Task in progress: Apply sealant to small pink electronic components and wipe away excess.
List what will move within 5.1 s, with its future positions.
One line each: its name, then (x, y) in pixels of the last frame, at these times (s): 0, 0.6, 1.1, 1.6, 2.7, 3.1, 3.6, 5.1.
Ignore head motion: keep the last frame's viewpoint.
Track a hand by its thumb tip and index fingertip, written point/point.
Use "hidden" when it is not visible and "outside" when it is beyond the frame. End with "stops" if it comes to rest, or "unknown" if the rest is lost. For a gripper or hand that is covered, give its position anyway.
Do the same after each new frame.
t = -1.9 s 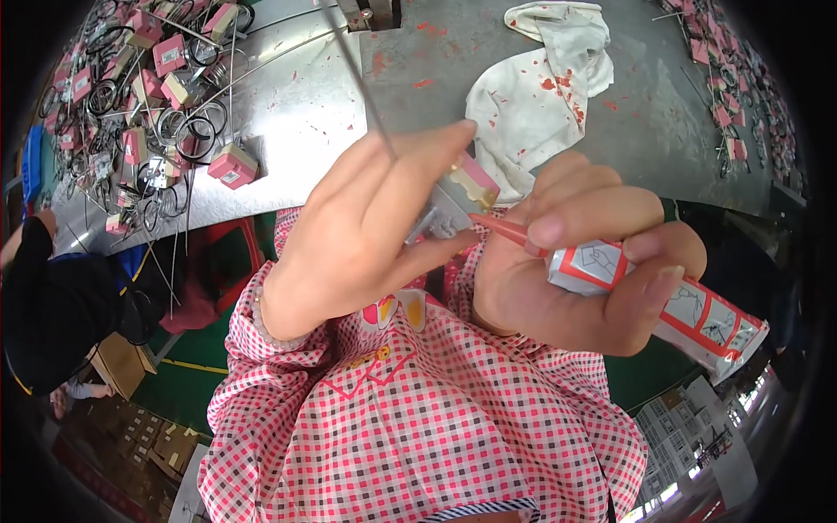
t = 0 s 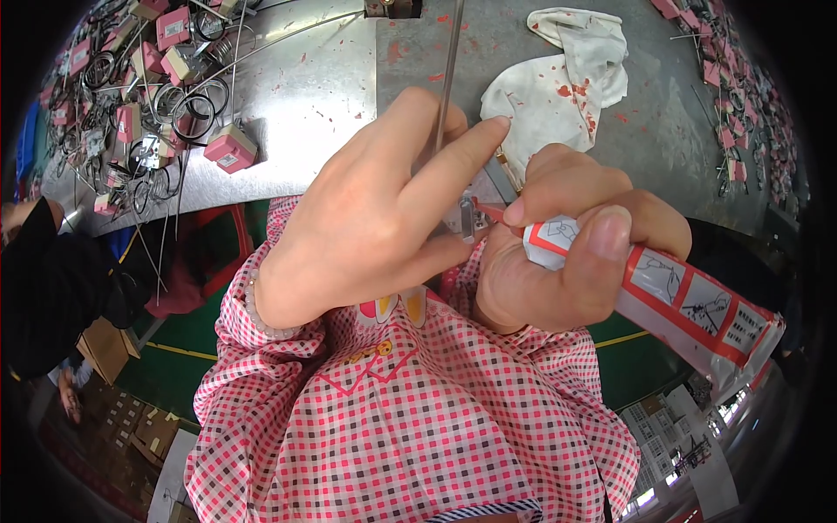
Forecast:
red and white sealant tube with nozzle: (641, 277) (647, 264) (688, 259) (679, 175) (679, 205) (665, 264) (665, 286) (637, 334)
pink thermostat with coiled probe: (481, 194) (482, 181) (121, 48) hidden hidden hidden hidden hidden
pink thermostat with coiled probe: hidden hidden hidden hidden hidden (492, 233) (489, 234) (476, 215)
right hand: (627, 233)/(613, 204) (622, 219)/(618, 195) (705, 217)/(672, 196) (674, 142)/(659, 139) (686, 180)/(668, 178) (694, 255)/(667, 252) (695, 285)/(659, 269) (658, 346)/(624, 292)

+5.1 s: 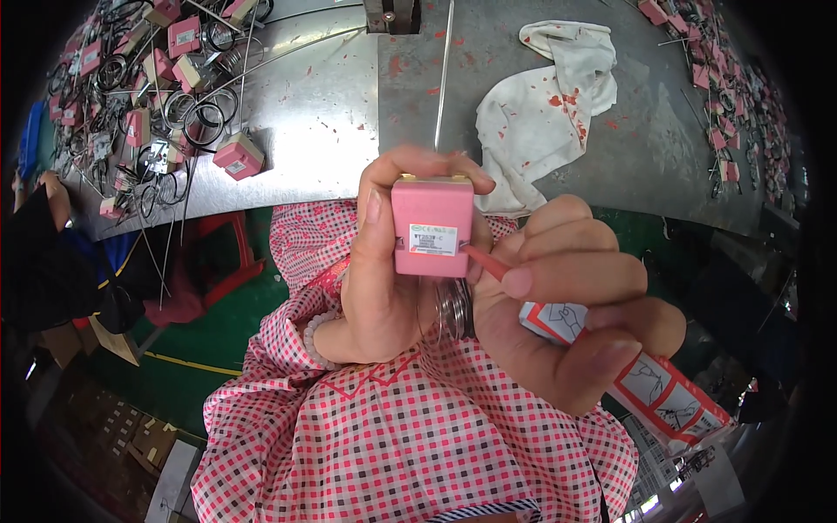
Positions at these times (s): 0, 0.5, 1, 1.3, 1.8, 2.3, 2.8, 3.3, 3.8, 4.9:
red and white sealant tube with nozzle: (612, 357) (628, 347) (650, 335) (642, 303) (640, 286) (616, 210) (646, 220) (674, 273) (668, 237) (662, 219)
pink thermostat with coiled probe: (432, 226) (440, 214) (445, 192) (466, 195) (468, 208) (496, 210) (532, 203) (510, 186) (503, 187) (508, 180)
left hand: (355, 192)/(430, 156) (378, 186)/(452, 127) (448, 234)/(429, 126) (452, 234)/(452, 140) (451, 238)/(460, 126) (431, 204)/(487, 142) (491, 249)/(503, 132) (447, 217)/(473, 147) (439, 226)/(474, 153) (441, 220)/(483, 148)
right hand: (637, 370)/(597, 308) (668, 370)/(632, 308) (689, 350)/(667, 298) (677, 299)/(634, 258) (679, 294)/(650, 241) (629, 199)/(615, 111) (686, 236)/(664, 152) (719, 281)/(697, 225) (684, 193)/(638, 174) (645, 169)/(631, 162)

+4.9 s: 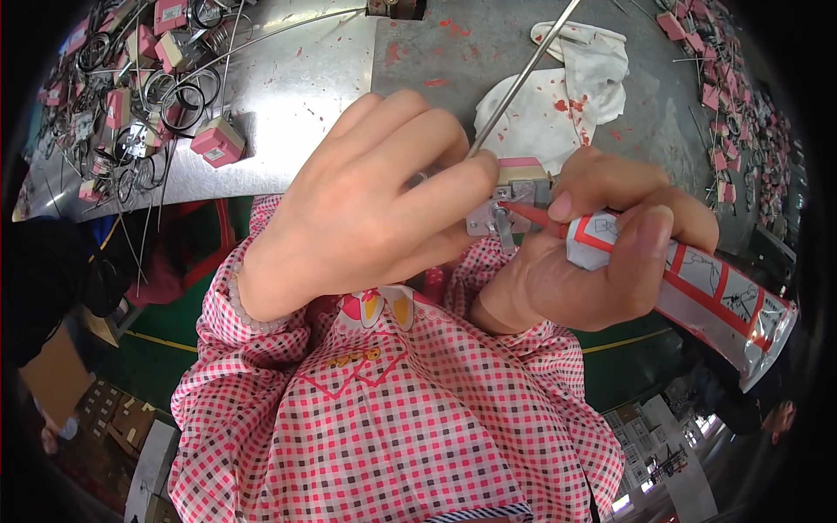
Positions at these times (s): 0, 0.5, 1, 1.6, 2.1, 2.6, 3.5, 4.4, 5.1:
red and white sealant tube with nozzle: (667, 268) (665, 267) (665, 268) (689, 174) (658, 146) (654, 134) (656, 136) (674, 309) (646, 338)
pink thermostat with coiled probe: (507, 194) (504, 193) (495, 190) (102, 146) hidden hidden hidden hidden hidden
pink thermostat with coiled probe: hidden hidden hidden hidden hidden hidden hidden (426, 252) (416, 276)
left hand: (433, 227)/(486, 158) (433, 229)/(480, 159) (431, 230)/(473, 156) (106, 202)/(82, 131) unknown
right hand: (660, 217)/(644, 202) (654, 217)/(643, 204) (674, 250)/(655, 203) (705, 155)/(679, 145) (654, 118)/(639, 116) (641, 103)/(630, 105) (652, 108)/(637, 107) (708, 306)/(685, 278) (692, 324)/(652, 317)

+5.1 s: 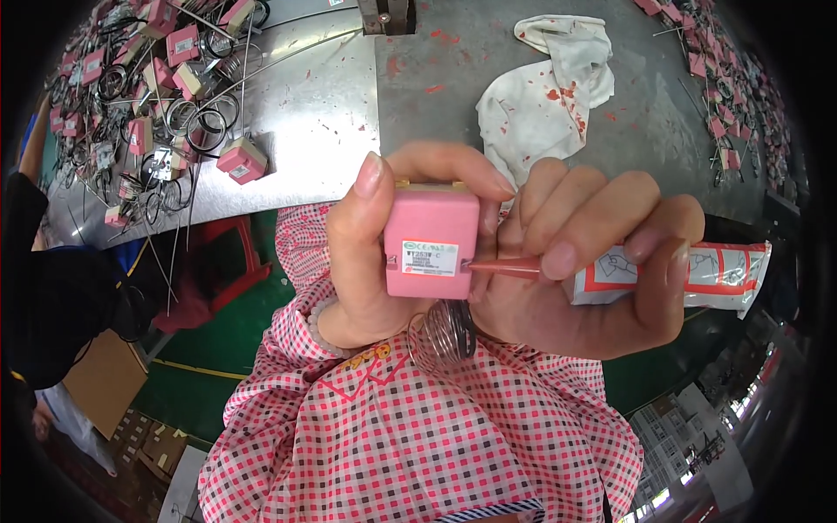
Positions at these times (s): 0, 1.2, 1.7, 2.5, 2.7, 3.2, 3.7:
red and white sealant tube with nozzle: (647, 275) (626, 335) (602, 361) (693, 306) (691, 299) (674, 306) (647, 265)
pink thermostat with coiled probe: (430, 243) (429, 226) (438, 220) (400, 233) (393, 206) (434, 171) (464, 184)
left hand: (323, 159)/(485, 183) (331, 146)/(488, 172) (337, 137)/(492, 159) (371, 175)/(417, 171) (364, 207)/(387, 183) (405, 214)/(387, 116) (406, 224)/(449, 148)
right hand: (692, 257)/(646, 250) (664, 347)/(612, 297) (637, 397)/(601, 325) (723, 314)/(714, 274) (722, 298)/(714, 263) (704, 309)/(683, 269) (628, 227)/(622, 205)

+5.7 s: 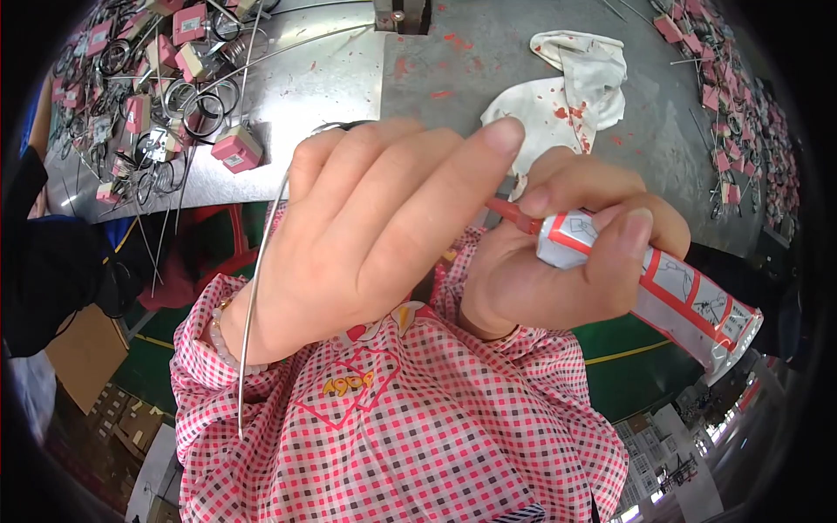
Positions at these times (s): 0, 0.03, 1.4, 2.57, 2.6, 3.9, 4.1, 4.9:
red and white sealant tube with nozzle: (638, 271) (640, 269) (640, 122) (646, 160) (644, 161) (633, 311) (633, 312) (560, 390)
pink thermostat with coiled probe: hidden hidden hidden (168, 208) (202, 209) (408, 254) (409, 255) (402, 220)
right hand: (644, 224)/(619, 188) (650, 226)/(622, 189) (645, 106)/(627, 110) (653, 137)/(631, 143) (654, 138)/(630, 144) (666, 302)/(616, 278) (668, 299)/(615, 277) (584, 418)/(560, 339)

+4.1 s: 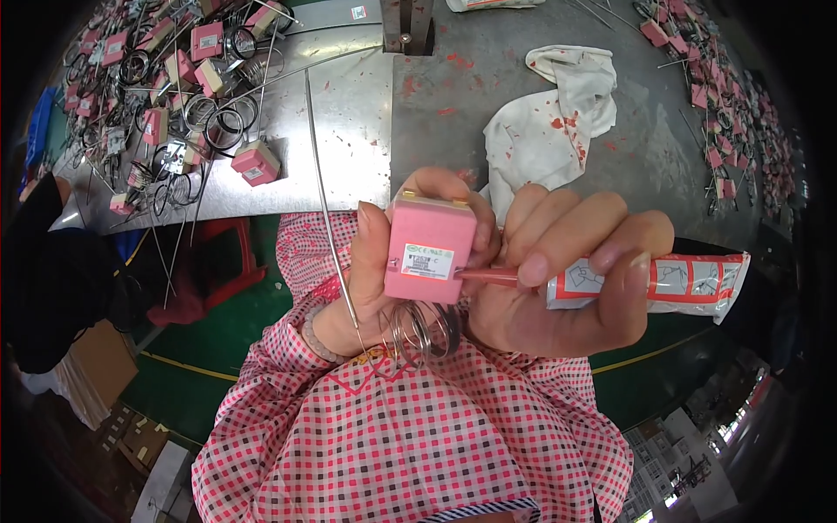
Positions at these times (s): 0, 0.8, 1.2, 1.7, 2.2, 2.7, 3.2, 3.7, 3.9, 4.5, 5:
red and white sealant tube with nozzle: (628, 282) (572, 356) (599, 358) (704, 324) (629, 273) (609, 207) (609, 199) (615, 203) (616, 203) (623, 203) (620, 167)
pink thermostat with coiled probe: (429, 251) (420, 222) (425, 197) (416, 164) (474, 222) (475, 231) hidden hidden hidden hidden (451, 184)
left hand: (321, 193)/(455, 184) (326, 177)/(437, 162) (352, 160)/(430, 144) (402, 187)/(410, 89) (439, 240)/(501, 152) (440, 246)/(510, 128) (448, 237)/(527, 121) (448, 236)/(526, 121) (448, 237)/(526, 119) (453, 232)/(527, 107) (417, 218)/(452, 91)
right hand: (657, 268)/(609, 254) (595, 378)/(567, 312) (638, 377)/(603, 320) (734, 318)/(721, 293) (595, 239)/(608, 220) (562, 166)/(565, 164) (557, 164)/(554, 162) (561, 161)/(563, 160) (556, 156)/(564, 159) (574, 156)/(581, 156) (617, 133)/(588, 145)

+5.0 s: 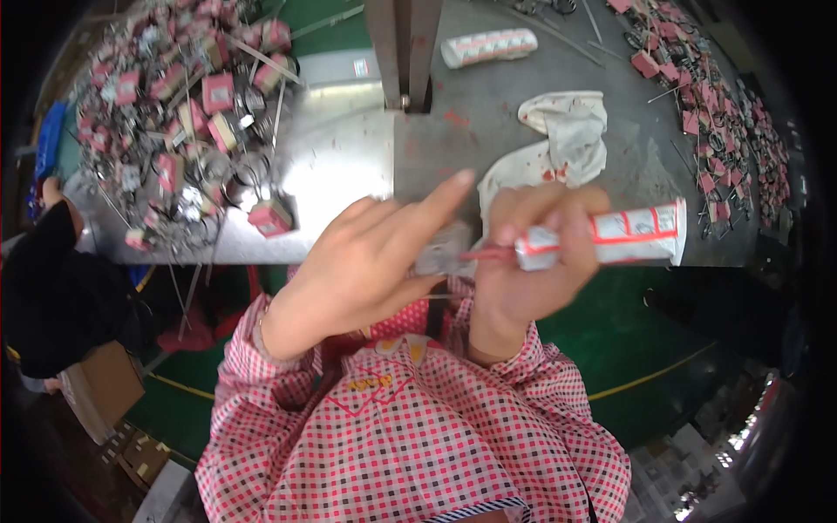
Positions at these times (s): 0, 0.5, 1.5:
red and white sealant tube with nozzle: (591, 239) (635, 188) (616, 173)
pink thermostat with coiled probe: (445, 251) (75, 61) outside
right hand: (589, 210)/(564, 218) (637, 169)/(619, 177) (615, 155)/(600, 165)

